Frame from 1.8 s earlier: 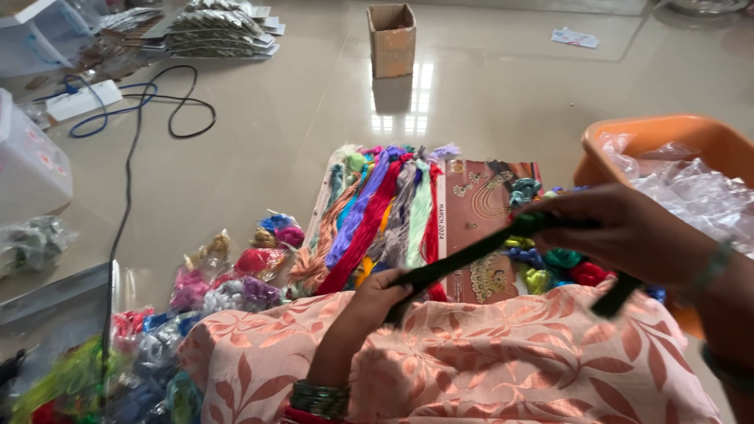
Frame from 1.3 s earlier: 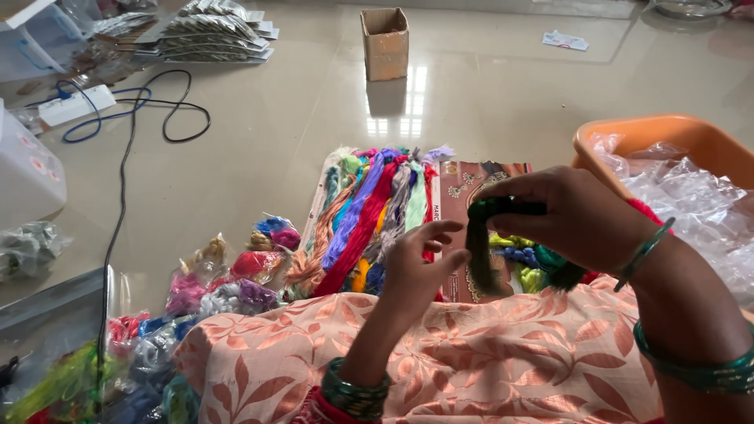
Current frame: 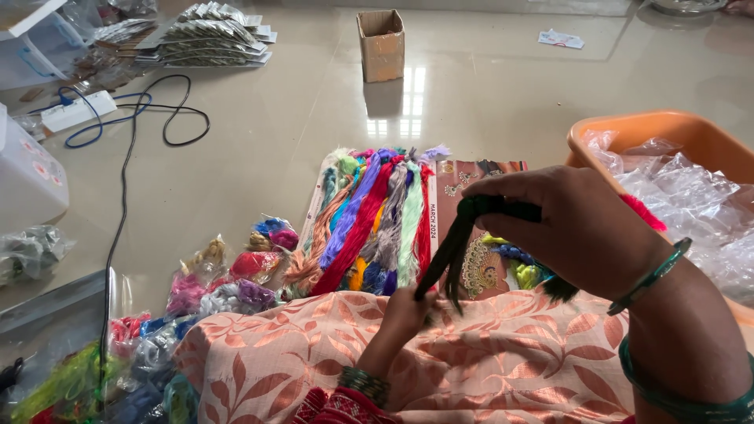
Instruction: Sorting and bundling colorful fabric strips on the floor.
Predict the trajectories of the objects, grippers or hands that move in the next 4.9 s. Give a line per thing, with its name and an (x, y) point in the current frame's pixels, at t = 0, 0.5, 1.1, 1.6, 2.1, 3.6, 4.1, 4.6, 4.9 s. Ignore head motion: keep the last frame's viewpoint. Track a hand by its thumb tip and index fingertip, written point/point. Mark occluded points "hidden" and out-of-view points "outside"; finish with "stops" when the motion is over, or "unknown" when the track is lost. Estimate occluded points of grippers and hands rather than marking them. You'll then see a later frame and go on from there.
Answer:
dark green thread skein: (467, 216) (473, 217) (472, 222) (479, 222) (479, 222) (497, 229) (490, 230) (493, 239) (478, 241)
left hand: (435, 293)/(435, 303) (441, 238)/(443, 214) (444, 287)/(448, 289) (392, 265)/(396, 251) (474, 272)/(470, 268) (365, 266)/(366, 279) (484, 252)/(482, 232) (402, 337)/(400, 300) (479, 290)/(481, 200)
right hand: (480, 216)/(470, 194) (488, 215)/(476, 204) (486, 220)/(477, 211) (491, 223)/(480, 202) (484, 221)/(476, 213) (506, 226)/(498, 202) (501, 234)/(494, 213) (498, 236)/(492, 219) (480, 235)/(475, 227)

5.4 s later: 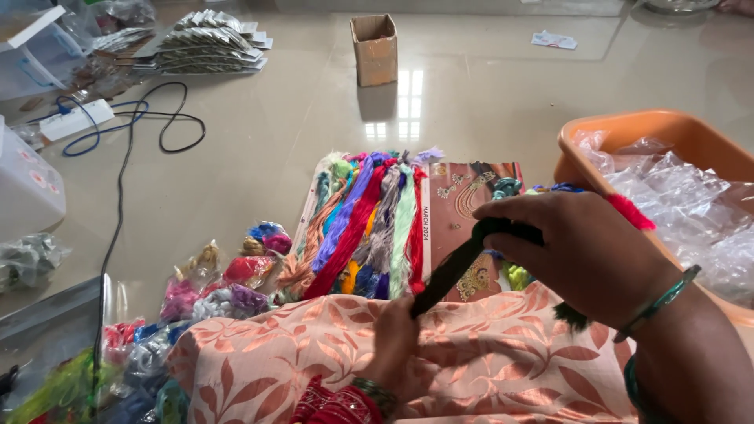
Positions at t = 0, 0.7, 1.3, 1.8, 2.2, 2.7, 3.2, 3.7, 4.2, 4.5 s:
dark green thread skein: (478, 237) (488, 244) (455, 269) (407, 259) (392, 242) (393, 239) (402, 255) (399, 257) (385, 254) (385, 243)
left hand: (412, 311)/(415, 303) (472, 287)/(475, 292) (359, 285)/(362, 306) (381, 251)/(413, 282) (371, 221)/(397, 237) (393, 246)/(399, 246) (393, 253)/(396, 245) (394, 244)/(392, 257) (377, 234)/(387, 246) (389, 252)/(392, 243)
right hand: (487, 238)/(486, 220) (506, 242)/(492, 224) (524, 276)/(506, 250) (429, 227)/(423, 205) (408, 242)/(400, 249) (407, 246)/(396, 248) (414, 247)/(401, 252) (411, 257)/(407, 256) (403, 247)/(396, 242) (394, 254)/(392, 231)

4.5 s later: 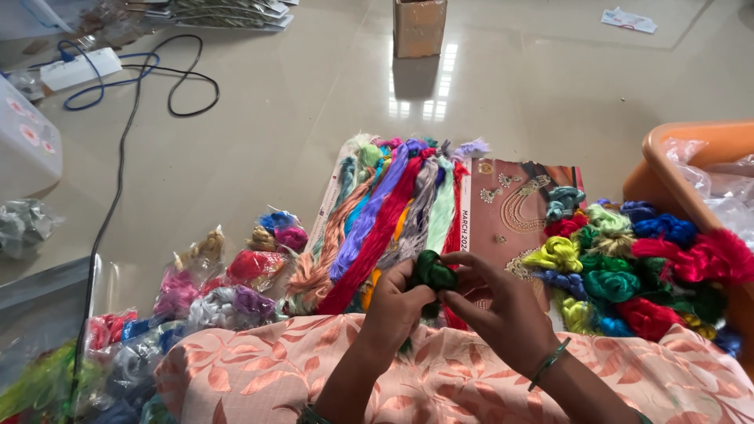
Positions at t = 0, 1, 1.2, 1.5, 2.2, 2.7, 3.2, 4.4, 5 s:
dark green thread skein: (432, 277) (444, 279) (441, 274) (447, 281) (474, 277) (449, 280) (454, 294) (458, 289) (434, 277)
left hand: (435, 287)/(440, 275) (448, 300)/(444, 306) (434, 280)/(431, 270) (429, 282)/(430, 283) (428, 296)/(422, 276) (386, 262)/(395, 277) (440, 298)/(444, 324) (442, 278)/(446, 289) (429, 274)/(441, 281)
right hand: (446, 296)/(443, 263) (467, 274)/(457, 267) (465, 276)/(454, 271) (477, 266)/(466, 273) (517, 259)/(501, 259) (509, 288)/(508, 283) (482, 275)/(478, 265) (471, 281)/(459, 273) (460, 289)/(456, 272)

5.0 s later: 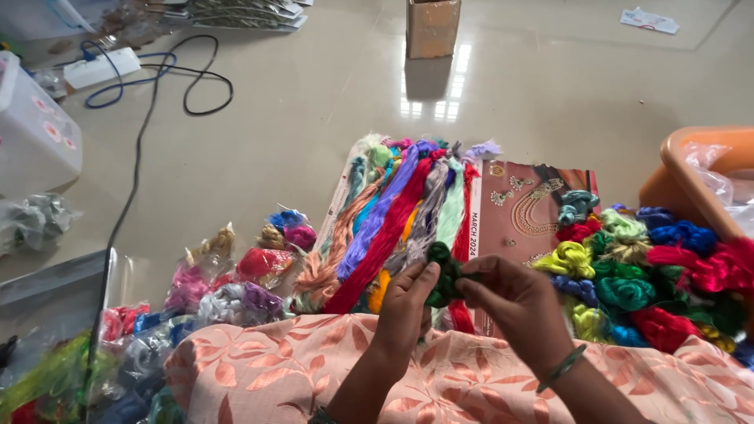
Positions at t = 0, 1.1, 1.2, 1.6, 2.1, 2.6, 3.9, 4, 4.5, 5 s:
dark green thread skein: (442, 274) (490, 284) (552, 248) (583, 258) (617, 269) stops
mint green thread skein: (451, 212) (451, 212) (451, 212) (451, 212) (451, 212) (451, 212) (440, 218) (439, 224) (517, 295) (586, 262)
left hand: (436, 271)/(448, 278) (463, 315)/(465, 311) (449, 308)/(450, 298) (443, 302)/(434, 290) (444, 324)/(441, 312) (366, 274)/(373, 273) (411, 269)/(415, 267) (422, 269)/(414, 250) (500, 275)/(508, 259) (418, 305)/(422, 298)
right hand: (468, 287)/(464, 269) (507, 285)/(497, 256) (565, 249)/(557, 228) (594, 272)/(601, 267) (602, 240)/(617, 245) (630, 296)/(633, 297) (489, 170)/(492, 161) (480, 189)/(478, 173) (570, 221)/(519, 239) outside/(710, 77)

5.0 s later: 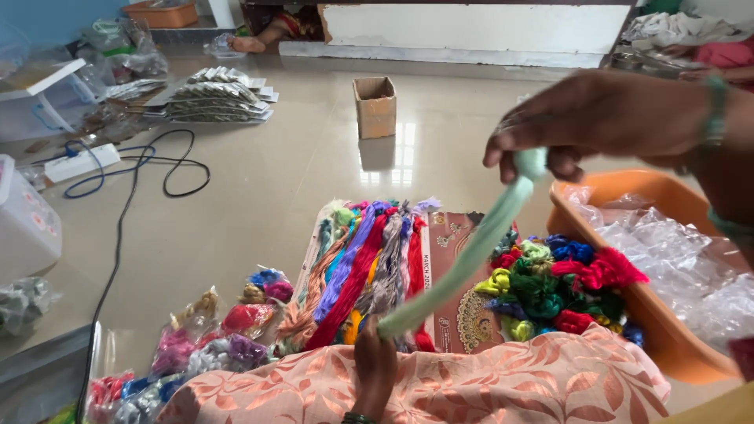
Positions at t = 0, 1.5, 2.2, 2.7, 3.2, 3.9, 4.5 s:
mint green thread skein: (474, 256) (455, 263) (445, 282) (455, 262) (437, 263) (449, 233) (457, 245)
left hand: (381, 329)/(384, 324) (404, 319)/(396, 250) (418, 353)/(419, 342) (418, 245)/(390, 175) (404, 344)/(403, 334) (404, 331)/(403, 324) (432, 301)/(430, 299)
right hand: (506, 118)/(492, 149) (448, 167)/(442, 177) (469, 161)/(460, 174) (442, 179)/(432, 187) (462, 160)/(452, 175) (485, 128)/(472, 141) (498, 145)/(483, 157)

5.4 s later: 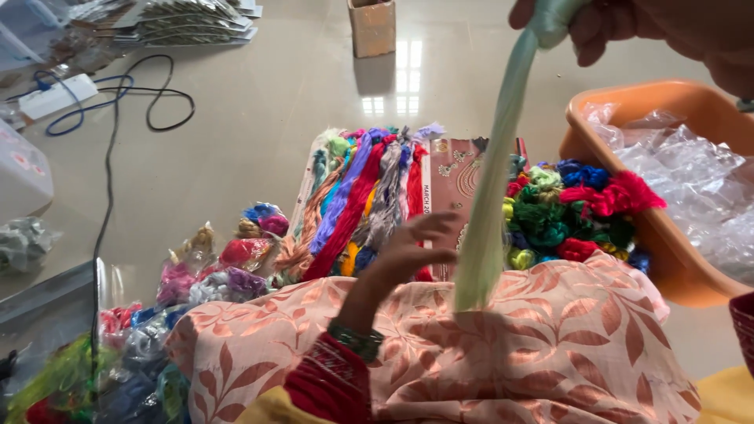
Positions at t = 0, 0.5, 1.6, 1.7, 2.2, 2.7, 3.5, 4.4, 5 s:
mint green thread skein: (495, 156) (512, 151) (517, 161) (513, 165) (446, 185) (479, 182) (430, 295) (385, 216) (458, 285)
left hand: (451, 254)/(453, 219) (442, 260)/(443, 256) (408, 279)/(409, 270) (394, 242)/(396, 236) (435, 206)/(433, 188) (389, 302)/(393, 262) (410, 296)/(414, 291) (325, 192)/(327, 172) (432, 253)/(421, 174)

